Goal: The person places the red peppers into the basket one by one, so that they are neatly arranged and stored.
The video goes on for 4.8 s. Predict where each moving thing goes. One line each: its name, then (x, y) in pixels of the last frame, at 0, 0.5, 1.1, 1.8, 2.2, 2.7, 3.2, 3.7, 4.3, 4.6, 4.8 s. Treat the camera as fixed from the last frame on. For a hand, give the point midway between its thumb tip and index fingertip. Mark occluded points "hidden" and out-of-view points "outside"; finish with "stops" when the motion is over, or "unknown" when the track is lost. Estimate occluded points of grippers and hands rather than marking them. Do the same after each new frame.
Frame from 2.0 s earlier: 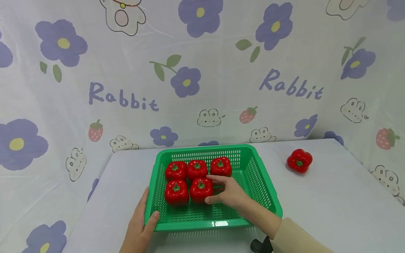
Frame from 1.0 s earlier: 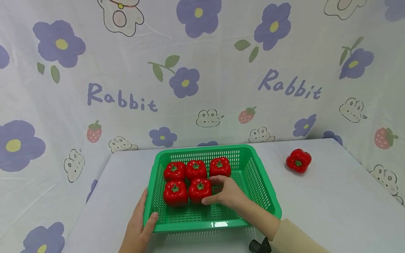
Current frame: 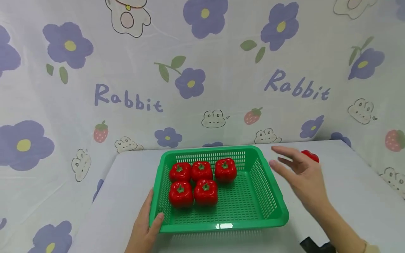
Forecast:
red bell pepper: (308, 160) (308, 160) (308, 160) (304, 165) (306, 166) (309, 166) (310, 167) (310, 167) (311, 167) stops
right hand: (268, 153) (308, 143) (306, 148) (304, 150) (302, 151) (305, 154) (302, 155) (302, 156) (303, 157) stops

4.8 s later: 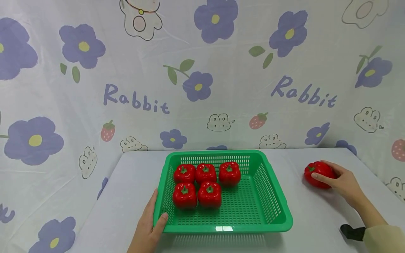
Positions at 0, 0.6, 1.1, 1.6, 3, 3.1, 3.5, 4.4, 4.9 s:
red bell pepper: (319, 175) (319, 175) (313, 175) (297, 179) (247, 183) (245, 184) (241, 186) (235, 189) (233, 193)
right hand: (311, 164) (311, 163) (307, 163) (294, 168) (249, 171) (248, 171) (245, 174) (238, 179) (236, 185)

